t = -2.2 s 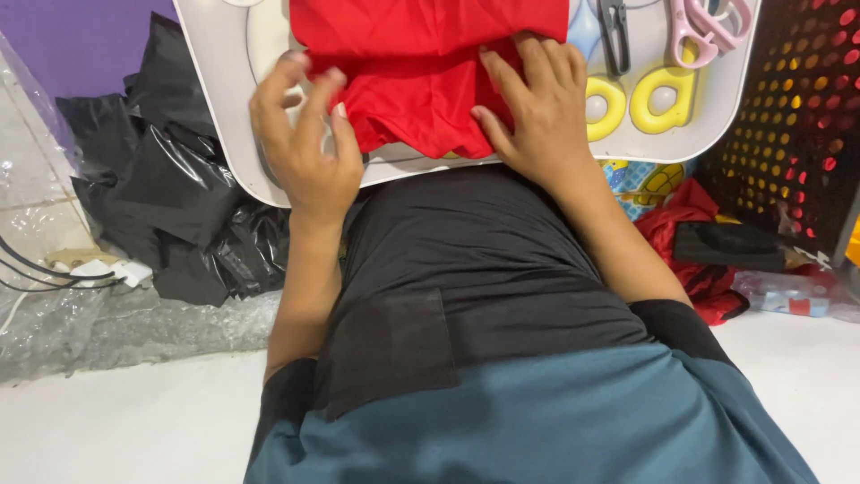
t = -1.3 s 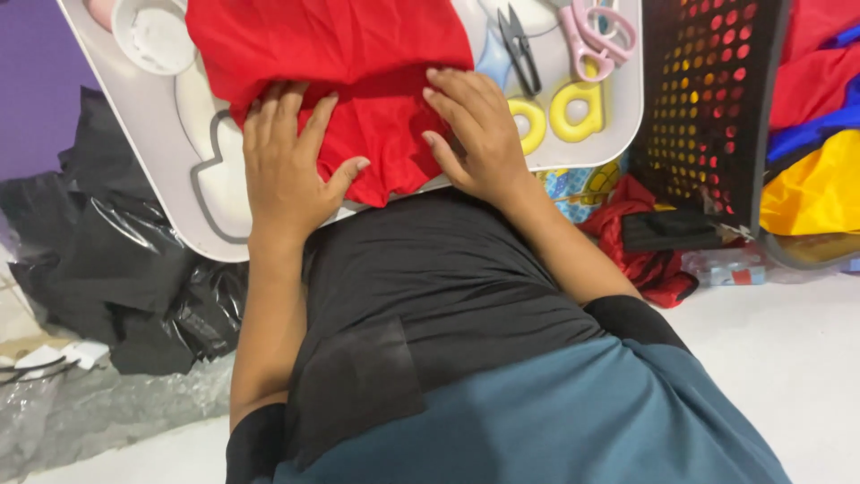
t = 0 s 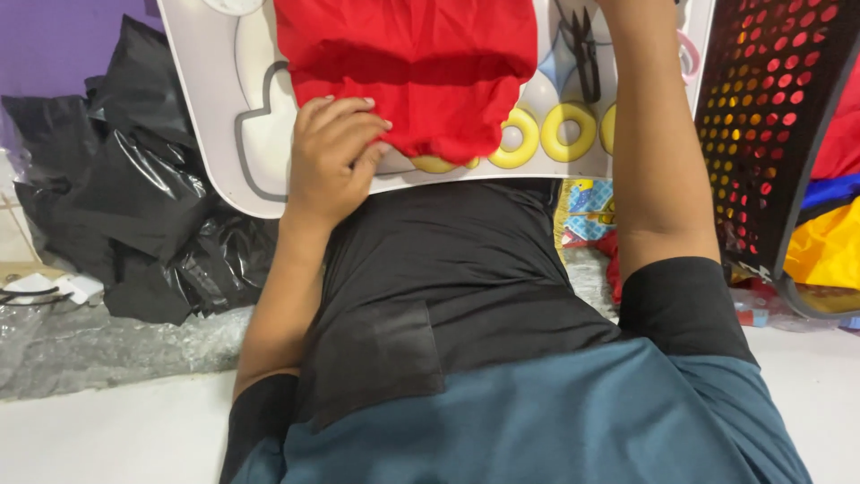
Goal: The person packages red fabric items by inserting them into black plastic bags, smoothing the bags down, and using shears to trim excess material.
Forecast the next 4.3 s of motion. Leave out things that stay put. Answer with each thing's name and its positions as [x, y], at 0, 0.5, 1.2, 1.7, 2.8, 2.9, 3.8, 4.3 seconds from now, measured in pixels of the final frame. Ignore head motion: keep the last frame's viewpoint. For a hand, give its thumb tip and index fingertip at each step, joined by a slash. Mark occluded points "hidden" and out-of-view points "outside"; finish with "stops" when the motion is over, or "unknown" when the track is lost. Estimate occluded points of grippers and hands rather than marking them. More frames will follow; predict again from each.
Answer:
red fabric cover with black elastic trim: [407, 70] [400, 66] [350, 94] [373, 105] [326, 102] [327, 97] [357, 94] [357, 93]
left hand: [393, 142]/[385, 137] [377, 136]/[365, 129] [147, 60]/[12, 76] [297, 174]/[285, 142] [498, 174]/[505, 88] [501, 168]/[510, 100] [451, 125]/[466, 91] [415, 121]/[438, 122]

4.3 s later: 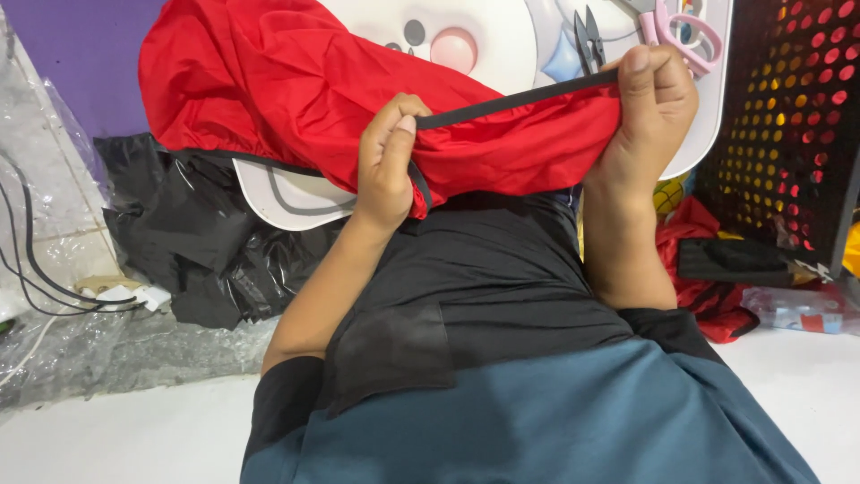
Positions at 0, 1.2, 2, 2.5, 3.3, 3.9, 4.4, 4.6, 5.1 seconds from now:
red fabric cover with black elastic trim: [356, 108] [333, 88] [319, 74] outside outside outside outside outside outside
white lap table with cartoon rabbit print: [470, 60] [470, 60] [470, 60] [470, 60] [470, 60] [470, 60] [470, 60] [495, 13] [501, 16]
left hand: [411, 128]/[433, 127] [418, 140]/[432, 125] [410, 101]/[430, 73] outside outside [450, 18]/outside outside outside outside
right hand: [641, 57]/[617, 84] [497, 132]/[532, 87] [583, 97]/[564, 73] outside outside [493, 26]/outside outside [750, 12]/outside [737, 25]/[752, 11]

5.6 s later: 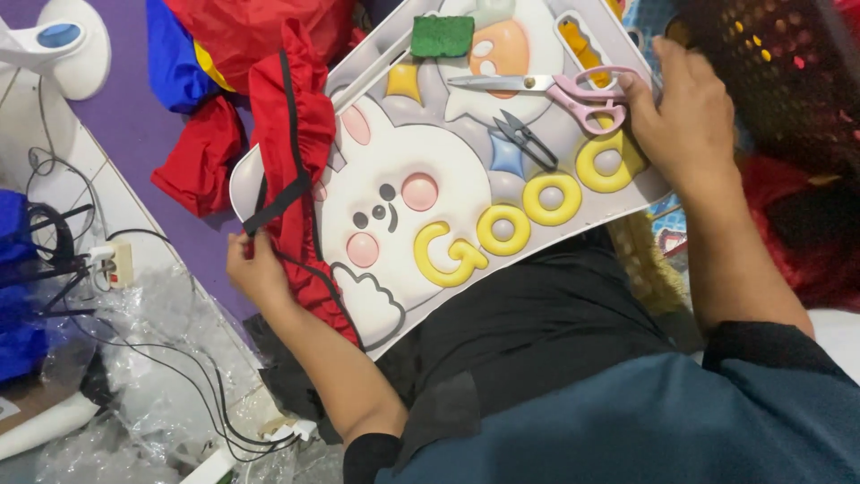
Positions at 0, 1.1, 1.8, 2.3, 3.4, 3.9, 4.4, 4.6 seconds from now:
red fabric cover with black elastic trim: [293, 175] [321, 258] [347, 239] [350, 236] [326, 250] [351, 241] [334, 268] [335, 260]
white lap table with cartoon rabbit print: [450, 155] [416, 250] stops
left hand: [259, 234]/[255, 231] [318, 251]/[305, 248] [304, 237]/[308, 226] [259, 273]/[273, 267] [338, 255]/[344, 256] [225, 303]/[241, 294] [336, 242]/[299, 207] [294, 236]/[295, 226]
right hand: [630, 78]/[655, 41] [365, 205]/[353, 185] [370, 184]/[372, 175] [426, 135]/[424, 120] [383, 198]/[389, 189] [410, 126]/[412, 104] [368, 197]/[352, 199] [355, 209]/[331, 181]

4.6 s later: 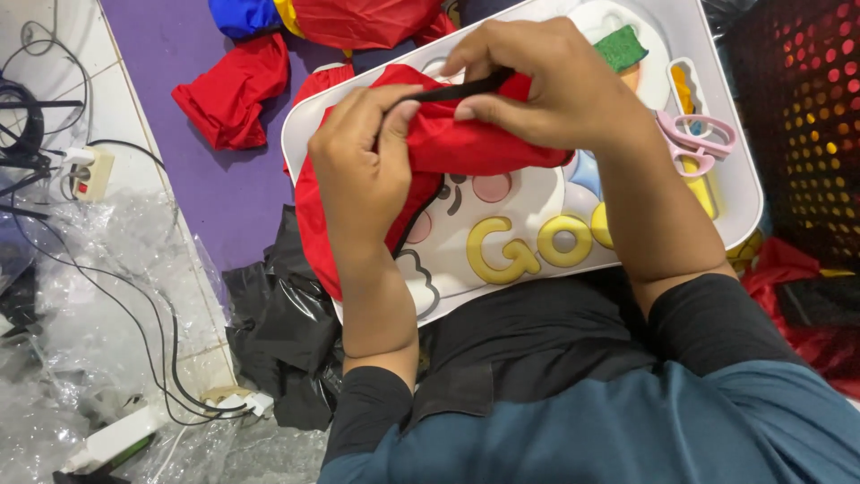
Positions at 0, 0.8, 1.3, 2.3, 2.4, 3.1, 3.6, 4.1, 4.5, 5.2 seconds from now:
left hand: [411, 107]/[418, 96] [394, 119]/[382, 89] [364, 131]/[378, 143] [425, 134]/[406, 103] [365, 119]/[365, 124] [320, 131]/[321, 165] [418, 127]/[379, 82] [375, 128]/[384, 149] [325, 135]/[337, 156] [267, 153]/[292, 163]
right hand: [461, 115]/[456, 76] [486, 69]/[487, 56] [505, 61]/[500, 57] [473, 67]/[473, 63] [502, 27]/[511, 28] outside/[629, 14] [513, 68]/[517, 53] [497, 53]/[505, 37] [513, 33]/[509, 17] [524, 47]/[527, 49]

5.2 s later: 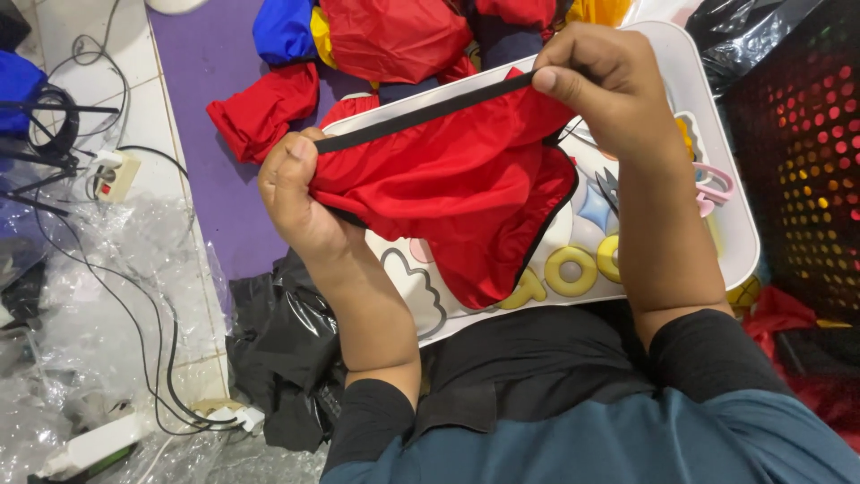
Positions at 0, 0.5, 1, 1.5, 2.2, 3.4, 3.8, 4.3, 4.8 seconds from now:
red fabric cover with black elastic trim: [457, 175] [475, 183] [488, 185] [488, 186] [488, 193] [473, 196] [467, 196] [480, 191] [469, 194]
left hand: [300, 156]/[321, 167] [393, 159]/[387, 155] [371, 150]/[368, 137] [379, 171]/[376, 154] [363, 185]/[360, 195] [302, 190]/[301, 175] [307, 184]/[300, 146] [359, 176]/[344, 141] [349, 159]/[331, 154]
right hand: [539, 80]/[541, 82] [538, 91]/[539, 93] [524, 107]/[550, 90] [510, 103]/[534, 94] [490, 127]/[502, 112] [495, 131]/[502, 128] [498, 117]/[504, 109] [502, 131]/[507, 105] [492, 130]/[502, 110]

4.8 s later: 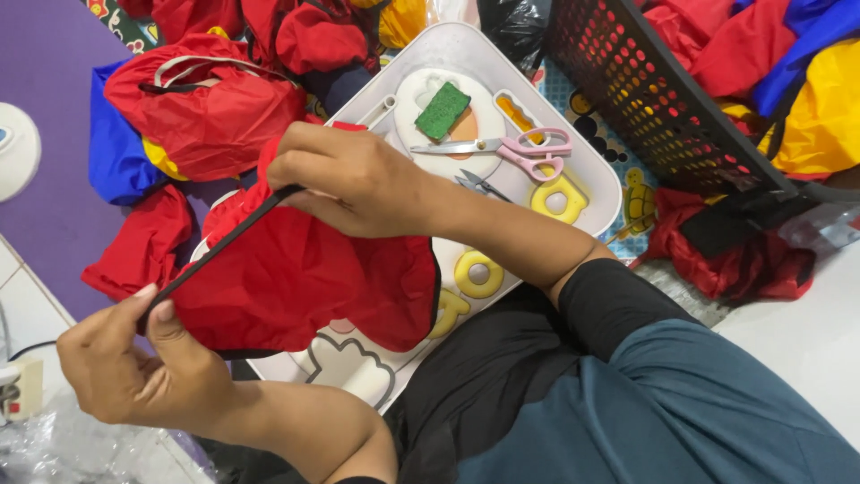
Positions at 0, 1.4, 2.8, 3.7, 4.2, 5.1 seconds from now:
red fabric cover with black elastic trim: [309, 262] [298, 259] [308, 246] [309, 252] [303, 257] [340, 281]
left hand: [168, 288]/[150, 289] [144, 308]/[120, 301] [238, 255]/[207, 234] [211, 296]/[208, 288] [207, 269]/[185, 286] [285, 252]/[263, 244]
right hand: [293, 199]/[280, 185] [278, 209]/[274, 196] [308, 175]/[318, 172] [328, 173]/[320, 168] [319, 196]/[309, 190] [296, 221]/[288, 217]

